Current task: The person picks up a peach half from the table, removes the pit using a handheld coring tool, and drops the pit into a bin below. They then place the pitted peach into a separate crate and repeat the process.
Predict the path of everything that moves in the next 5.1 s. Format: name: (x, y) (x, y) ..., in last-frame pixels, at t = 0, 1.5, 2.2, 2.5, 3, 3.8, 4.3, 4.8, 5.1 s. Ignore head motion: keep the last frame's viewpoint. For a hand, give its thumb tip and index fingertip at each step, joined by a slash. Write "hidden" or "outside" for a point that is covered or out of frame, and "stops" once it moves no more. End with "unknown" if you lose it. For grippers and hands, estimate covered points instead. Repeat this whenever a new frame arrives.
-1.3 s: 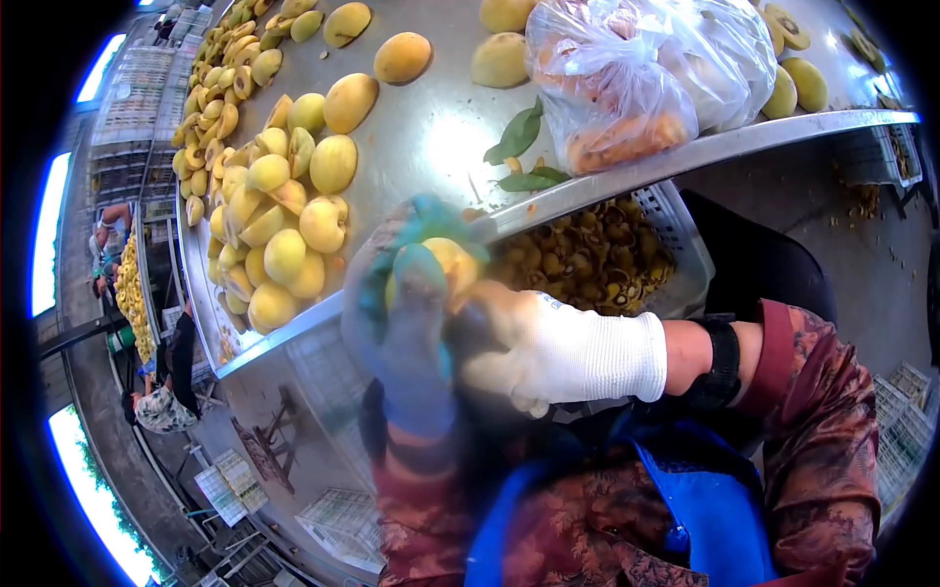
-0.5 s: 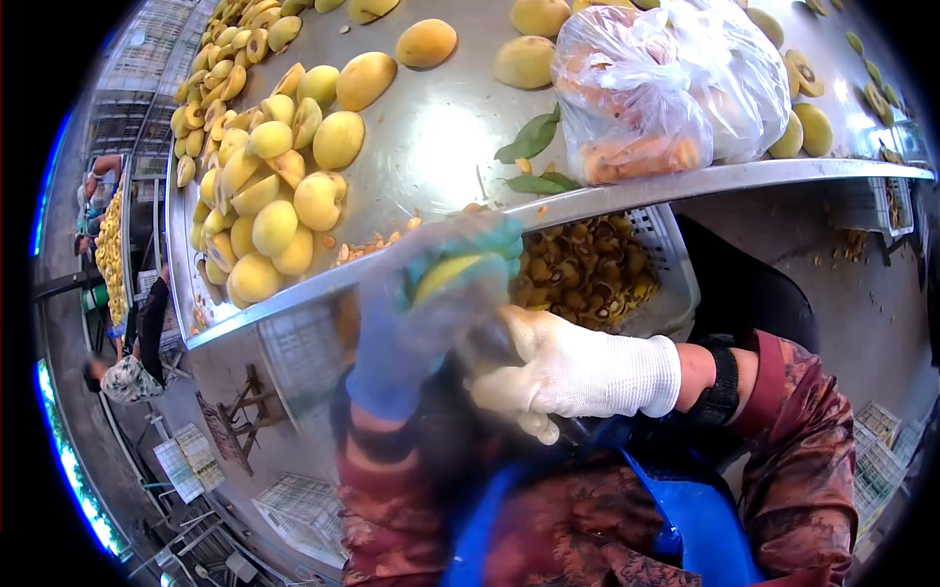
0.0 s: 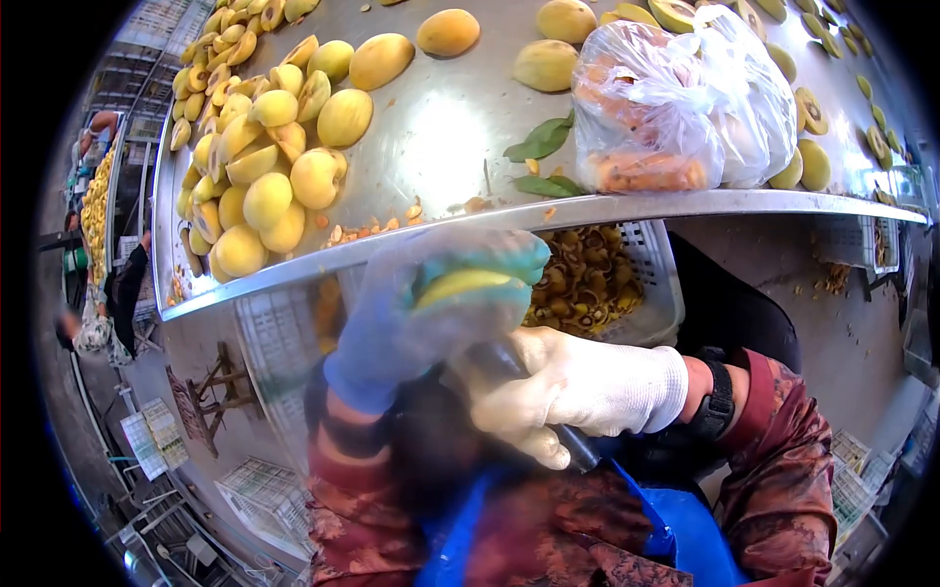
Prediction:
black-handled coring tool: (514, 379) hidden (482, 309) (473, 281) (496, 256) (484, 287) (477, 309) (466, 315) (467, 321)
yellow peach half: (467, 288) (257, 300) hidden hidden hidden hidden hidden hidden hidden
yellow peach half: (267, 201) (267, 201) (254, 192) (317, 217) (444, 232) (455, 242) (475, 250) (474, 251) (443, 254)
left hand: (513, 311)/(511, 257) (290, 292)/(271, 254) (263, 183)/(240, 169) (240, 188)/(311, 159) (362, 193)/(434, 160) (429, 220)/(428, 185) (456, 223)/(465, 194) (469, 221)/(472, 200) (483, 239)/(481, 215)
right hand: (479, 422)/(508, 416) (533, 311)/(513, 281) (502, 336)/(493, 297) (461, 333)/(462, 271) (487, 272)/(502, 255) (475, 322)/(484, 272) (477, 344)/(491, 289) (474, 350)/(471, 296) (467, 360)/(485, 308)

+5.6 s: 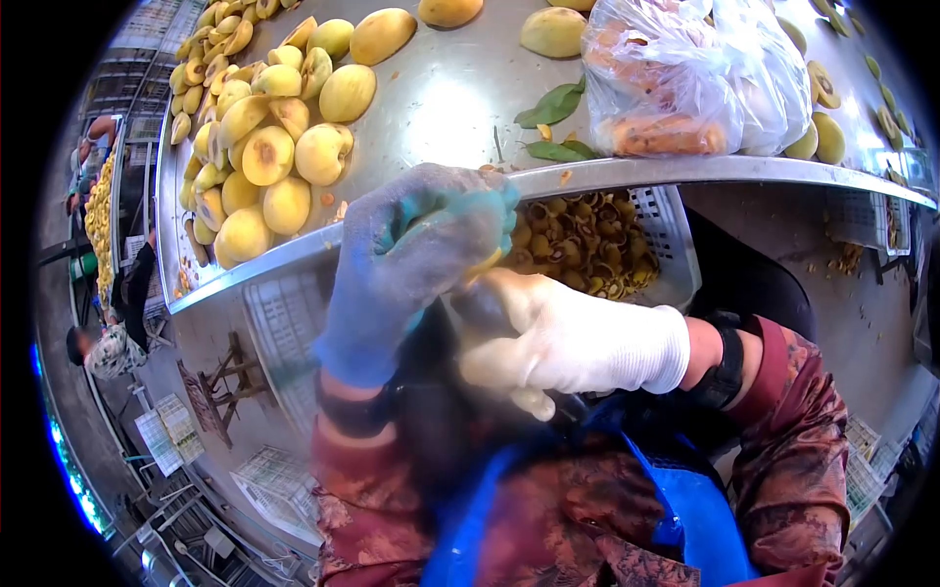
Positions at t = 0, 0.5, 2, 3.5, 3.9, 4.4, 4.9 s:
black-handled coring tool: (483, 316) (505, 348) (475, 279) hidden (465, 285) hidden hidden
yellow peach half: (467, 252) (440, 244) (419, 224) (368, 240) (340, 280) (294, 348) hidden
left hand: (453, 214)/(465, 186) (475, 266)/(483, 207) (304, 160)/(422, 129) (277, 192)/(369, 159) (213, 230)/(362, 193) (188, 348)/(275, 258) (238, 203)/(200, 192)
right hand: (467, 372)/(471, 332) (471, 399)/(506, 393) (472, 333)/(480, 284) (543, 233)/(540, 213) (505, 299)/(507, 276) (532, 295)/(519, 288) (532, 298)/(522, 289)

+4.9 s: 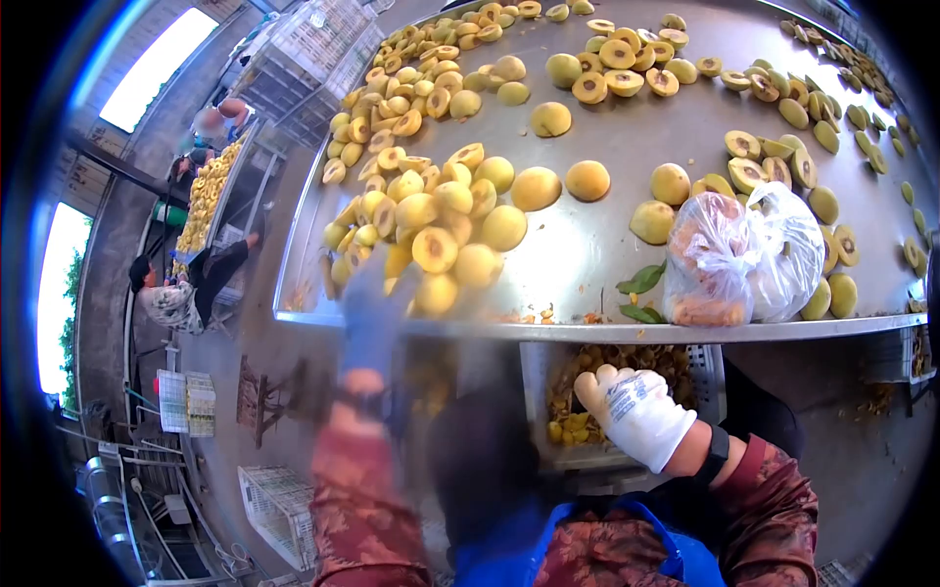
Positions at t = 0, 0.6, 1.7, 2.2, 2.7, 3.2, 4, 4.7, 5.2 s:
black-handled coring tool: hidden (575, 367) (592, 353) (583, 371) (576, 397) (572, 413) (582, 407) (598, 343) (594, 349)
yellow peach half: (433, 249) (457, 263) (576, 333) (575, 344) (590, 356) (565, 335) hidden hidden hidden
large yellow peach half: (477, 266) (477, 266) (477, 266) (477, 266) (477, 266) (477, 266) (496, 262) (552, 324) (562, 329)
left hand: (416, 279)/(383, 253) (463, 268)/(447, 242) (558, 305)/(583, 289) (574, 343)/(566, 313) (588, 340)/(597, 330) (538, 297)/(580, 292) (513, 271)/(488, 238) (511, 283)/(563, 271) (543, 305)/(576, 285)
right hand: (603, 403)/(598, 395) (560, 394)/(570, 361) (592, 369)/(600, 355) (592, 361)/(583, 382) (568, 417)/(579, 401) (580, 432)/(584, 422) (592, 428)/(591, 403) (584, 367)/(597, 333) (601, 346)/(594, 361)

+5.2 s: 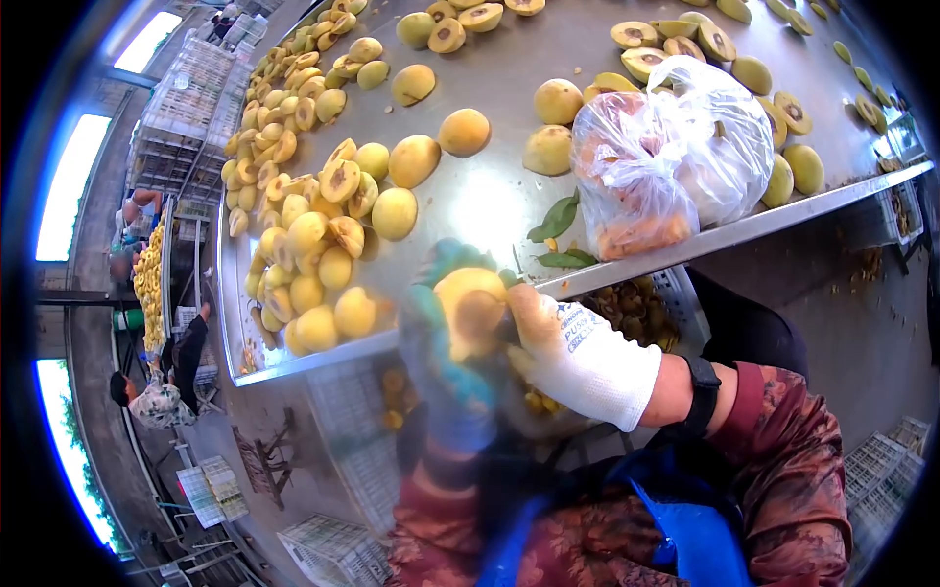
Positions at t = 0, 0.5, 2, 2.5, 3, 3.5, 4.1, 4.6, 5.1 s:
black-handled coring tool: (507, 326) (504, 353) (530, 411) (520, 420) (510, 428) (517, 391) (523, 359) (529, 331) (537, 297)
large yellow peach half: (470, 311) (475, 324) (500, 357) (493, 360) (494, 372) (433, 323) (494, 331) (465, 323) (466, 303)
left hand: (413, 303)/(455, 261) (451, 333)/(450, 293) (511, 367)/(516, 319) (487, 368)/(508, 321) (489, 384)/(510, 339) (342, 303)/(431, 258) (451, 321)/(488, 278) (400, 302)/(450, 264) (409, 291)/(444, 249)
right hand: (508, 323)/(516, 337) (504, 367)/(506, 354) (511, 450)/(540, 446) (502, 461)/(529, 463) (515, 462)/(520, 472) (548, 409)/(552, 387) (526, 383)/(527, 350) (562, 358)/(543, 335) (522, 327)/(512, 273)

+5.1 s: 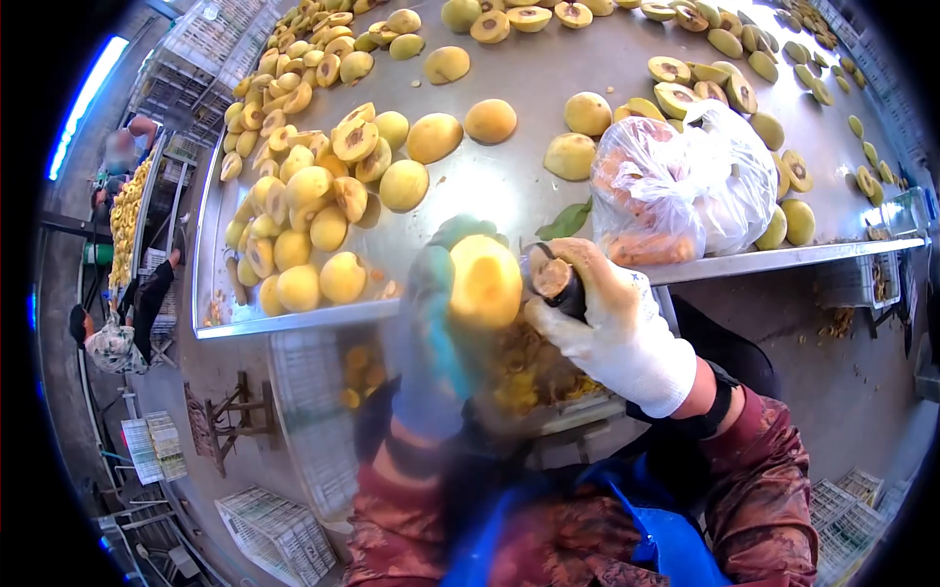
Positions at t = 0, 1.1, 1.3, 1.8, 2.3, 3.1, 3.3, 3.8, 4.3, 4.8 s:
black-handled coring tool: (558, 286) (526, 315) (534, 311) (539, 307) (529, 312) (517, 337) (517, 327) (513, 344) (525, 342) (527, 366)
yellow peach half: (342, 277) (348, 268) (343, 251) (475, 297) (502, 301) (499, 318) (493, 305) (493, 309) (496, 298) (501, 323)
left hand: (431, 259)/(467, 225) (365, 280)/(350, 244) (359, 257)/(352, 228) (397, 243)/(478, 224) (460, 275)/(491, 239) (492, 313)/(487, 271) (464, 282)/(485, 251) (485, 295)/(490, 264) (505, 307)/(489, 266) (528, 342)/(529, 295)
right hand: (537, 313)/(539, 259) (522, 353)/(519, 302) (517, 357)/(519, 300) (522, 334)/(539, 303) (525, 348)/(530, 303) (518, 362)/(520, 322) (512, 350)/(516, 310) (502, 367)/(512, 333) (509, 370)/(506, 357) (505, 415)/(507, 403)

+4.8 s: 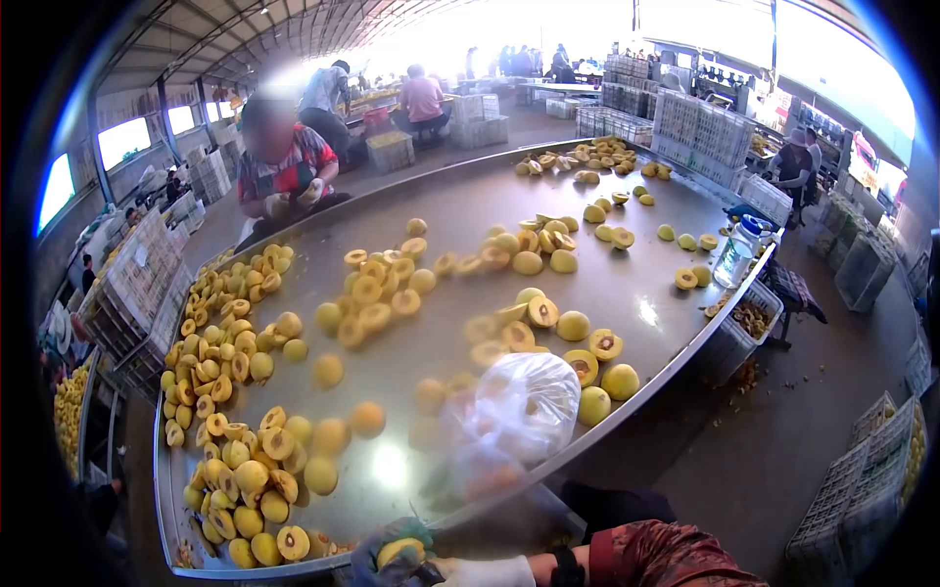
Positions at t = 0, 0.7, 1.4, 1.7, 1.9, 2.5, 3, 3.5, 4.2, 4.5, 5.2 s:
black-handled coring tool: (427, 572) (428, 577) outside outside outside outside outside (434, 578) outside (412, 558) (415, 513)
yellow peach half: (401, 553) (403, 557) (404, 554) (407, 558) (408, 562) (400, 569) (402, 578) (361, 550) hidden hidden hidden
yellow peach half: (292, 542) (292, 542) (292, 542) (292, 542) (292, 542) (292, 542) (292, 542) (292, 542) (297, 537) (315, 528) (389, 536)
left hand: (418, 559)/(411, 535) (421, 564)/(415, 535) (425, 560)/(421, 536) (429, 564)/(426, 543) (430, 572)/(429, 546) (421, 581)/(420, 552) outside/(427, 561) (306, 530)/(357, 511) (297, 542)/(273, 524) (323, 541)/(312, 516) (340, 520)/(378, 503)
right hand: outside outside outside outside outside outside outside outside/(416, 572) outside/(429, 579) (417, 577)/(403, 555) (405, 533)/(408, 505)

